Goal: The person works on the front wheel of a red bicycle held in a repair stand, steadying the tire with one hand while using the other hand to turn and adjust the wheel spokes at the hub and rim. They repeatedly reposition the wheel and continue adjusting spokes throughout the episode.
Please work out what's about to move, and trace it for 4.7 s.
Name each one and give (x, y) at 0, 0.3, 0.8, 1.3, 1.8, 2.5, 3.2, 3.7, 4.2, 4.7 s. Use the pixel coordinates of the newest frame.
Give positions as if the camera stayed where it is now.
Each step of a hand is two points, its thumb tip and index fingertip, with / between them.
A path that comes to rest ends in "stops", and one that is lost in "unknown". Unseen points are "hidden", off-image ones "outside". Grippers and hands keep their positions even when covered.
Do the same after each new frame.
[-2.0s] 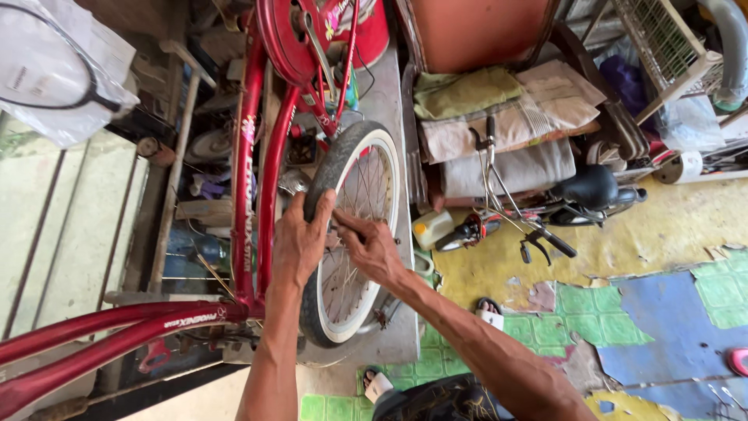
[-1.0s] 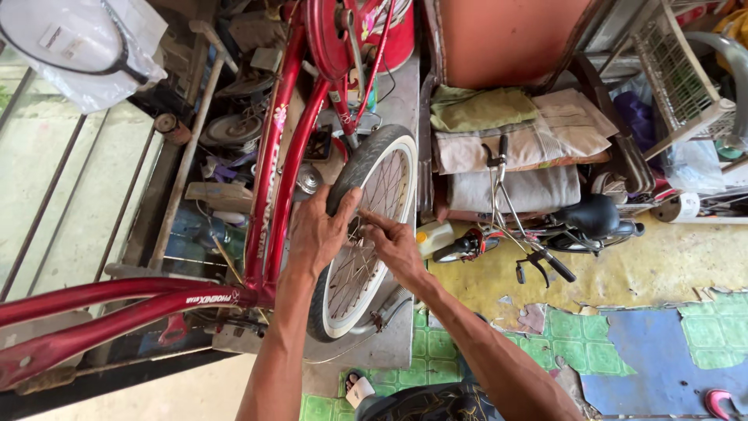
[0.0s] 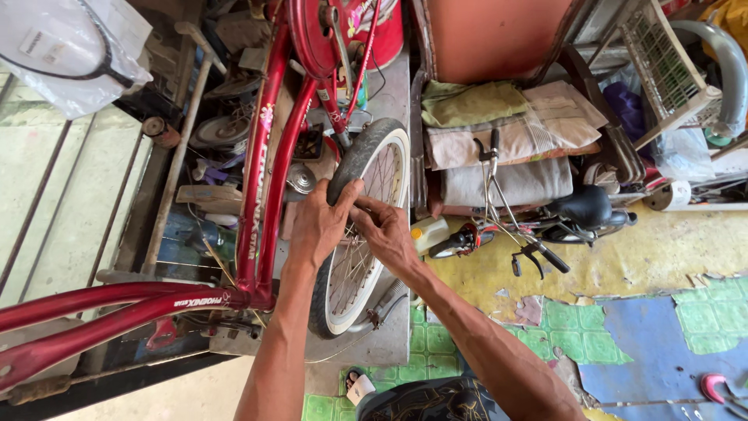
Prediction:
small dark-handled brush: (355, 210) (355, 214) (354, 209) (368, 220) (372, 213) hidden hidden hidden (351, 219) (353, 216)
left hand: (358, 184)/(342, 202) (360, 186)/(342, 204) (350, 185)/(334, 203) (357, 186)/(337, 203) (364, 200)/(346, 215) (370, 191)/(350, 196) (365, 184)/(343, 203) (355, 183)/(336, 201) (343, 192)/(334, 204) (347, 194)/(335, 205)
right hand: (356, 213)/(351, 204) (355, 221)/(351, 198) (358, 212)/(354, 209) (373, 216)/(368, 209) (376, 218)/(371, 213) (372, 220)/(366, 218) (362, 224)/(358, 212) (355, 226)/(351, 212) stops

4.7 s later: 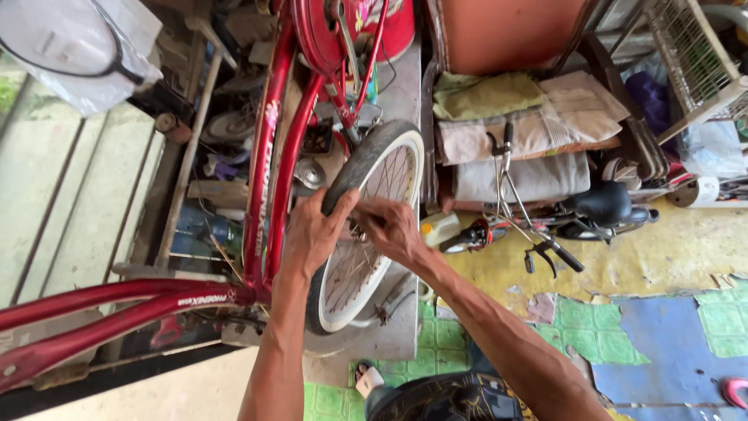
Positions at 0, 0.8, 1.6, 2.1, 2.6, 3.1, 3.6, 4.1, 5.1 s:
small dark-handled brush: (360, 213) (365, 210) (379, 222) (375, 223) (384, 223) (382, 225) (387, 211) (387, 197) (384, 220)
left hand: (352, 192)/(341, 203) (357, 194)/(348, 206) (365, 193)/(347, 205) (372, 195)/(357, 204) (377, 196)/(363, 204) (375, 196)/(358, 207) (377, 199)/(362, 207) (376, 197)/(358, 209) (375, 202)/(356, 211)
right hand: (363, 218)/(356, 212) (366, 211)/(361, 212) (386, 220)/(379, 213) (378, 228)/(375, 215) (394, 225)/(383, 215) (384, 226)/(381, 211) (391, 214)/(383, 195) (388, 205)/(381, 188) (394, 216)/(383, 212)

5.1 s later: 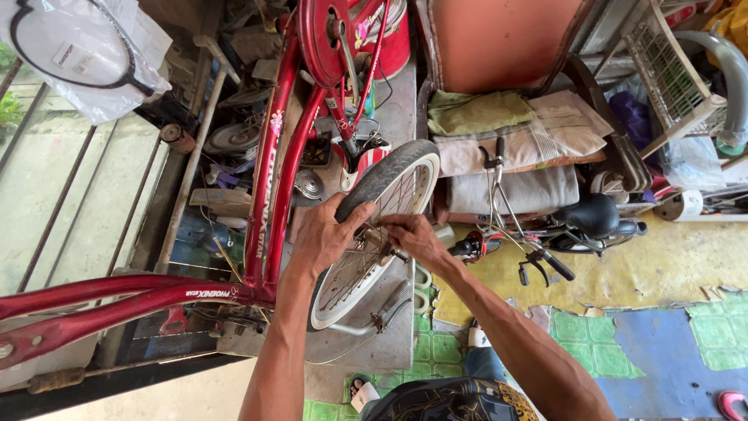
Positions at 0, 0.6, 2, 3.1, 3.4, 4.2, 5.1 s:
small dark-handled brush: (381, 227) (408, 213) (404, 203) (390, 209) (377, 249) (360, 250) (362, 244)
left hand: (372, 204)/(354, 215) (375, 202)/(357, 208) (387, 199)/(366, 205) (378, 195)/(360, 202) (372, 198)/(354, 210) (374, 197)/(355, 212) (380, 195)/(363, 203)
right hand: (391, 223)/(380, 219) (423, 222)/(405, 201) (414, 219)/(391, 202) (410, 223)/(388, 207) (386, 253)/(377, 245) (364, 261)/(355, 239) (361, 251)/(357, 244)

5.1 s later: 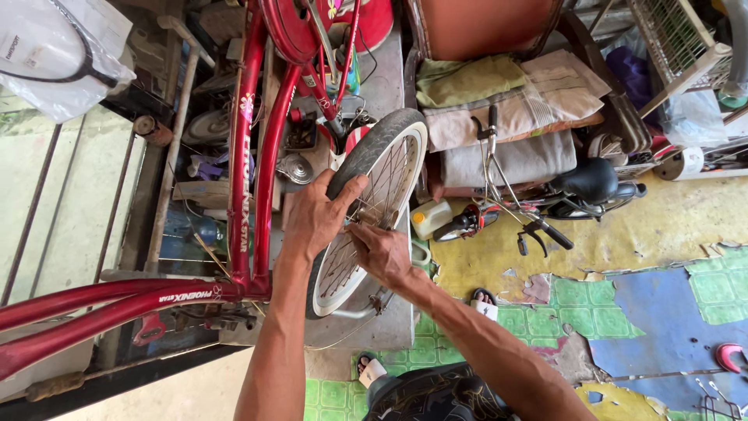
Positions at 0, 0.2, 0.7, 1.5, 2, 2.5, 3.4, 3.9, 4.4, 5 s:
small dark-handled brush: (352, 229) (350, 233) (351, 232) (343, 235) (349, 230) (344, 230) (364, 222) (369, 223) (356, 249) (358, 232)
left hand: (364, 179)/(348, 188) (363, 182)/(346, 195) (360, 179)/(345, 191) (363, 170)/(346, 184) (355, 166)/(338, 180) (360, 169)/(344, 181) (375, 172)/(358, 177) (380, 163)/(364, 166) (387, 157)/(369, 158) (377, 158)/(357, 167)
right hand: (352, 236)/(347, 229) (350, 239)/(347, 234) (356, 236)/(351, 226) (351, 243)/(340, 232) (348, 248)/(339, 220) (351, 245)/(339, 224) (372, 234)/(357, 222) (370, 247)/(366, 216) (365, 266)/(352, 243) (375, 258)/(352, 232)

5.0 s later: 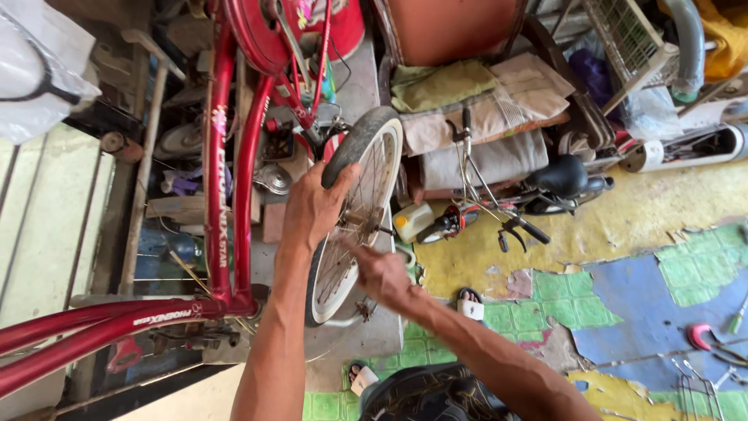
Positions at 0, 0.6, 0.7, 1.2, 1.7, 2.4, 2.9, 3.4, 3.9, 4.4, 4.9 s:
small dark-handled brush: (340, 240) (363, 234) (361, 229) (352, 226) (363, 200) (377, 178) (384, 179) (361, 224) (355, 231) (343, 241) (333, 270)
left hand: (355, 165)/(336, 175) (351, 169)/(337, 180) (356, 168)/(338, 180) (355, 170)/(339, 180) (354, 173)/(339, 180) (361, 183)/(340, 197) (368, 182)/(346, 195) (362, 175)/(343, 186) (364, 170)/(346, 175) (361, 166)/(344, 181) (359, 165)/(348, 178)
right hand: (359, 264)/(335, 239) (372, 254)/(358, 236) (364, 246)/(361, 227) (353, 242)/(351, 226) (354, 208)/(360, 194) (370, 176)/(376, 179) (376, 176)/(381, 174) (372, 234)/(363, 226) (359, 242)/(349, 224) (353, 265)/(342, 247) (349, 274)/(327, 254)

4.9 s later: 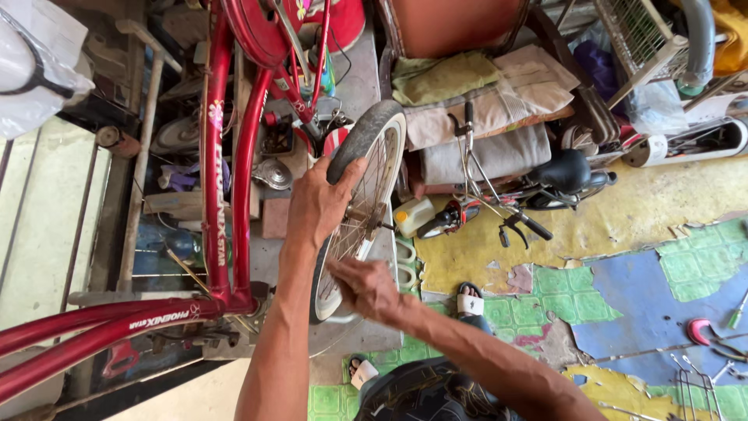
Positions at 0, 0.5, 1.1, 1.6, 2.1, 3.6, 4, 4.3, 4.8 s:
small dark-handled brush: (333, 268) (339, 248) (356, 233) (342, 320) (359, 319) (340, 262) (340, 261) (343, 264) (342, 270)
right hand: (349, 272)/(327, 251) (351, 269)/(330, 247) (363, 243)/(354, 231) (343, 263)/(338, 261) (352, 259)/(339, 254) (352, 273)/(328, 264) (356, 274)/(330, 265) (354, 278)/(330, 258) (354, 282)/(333, 261)

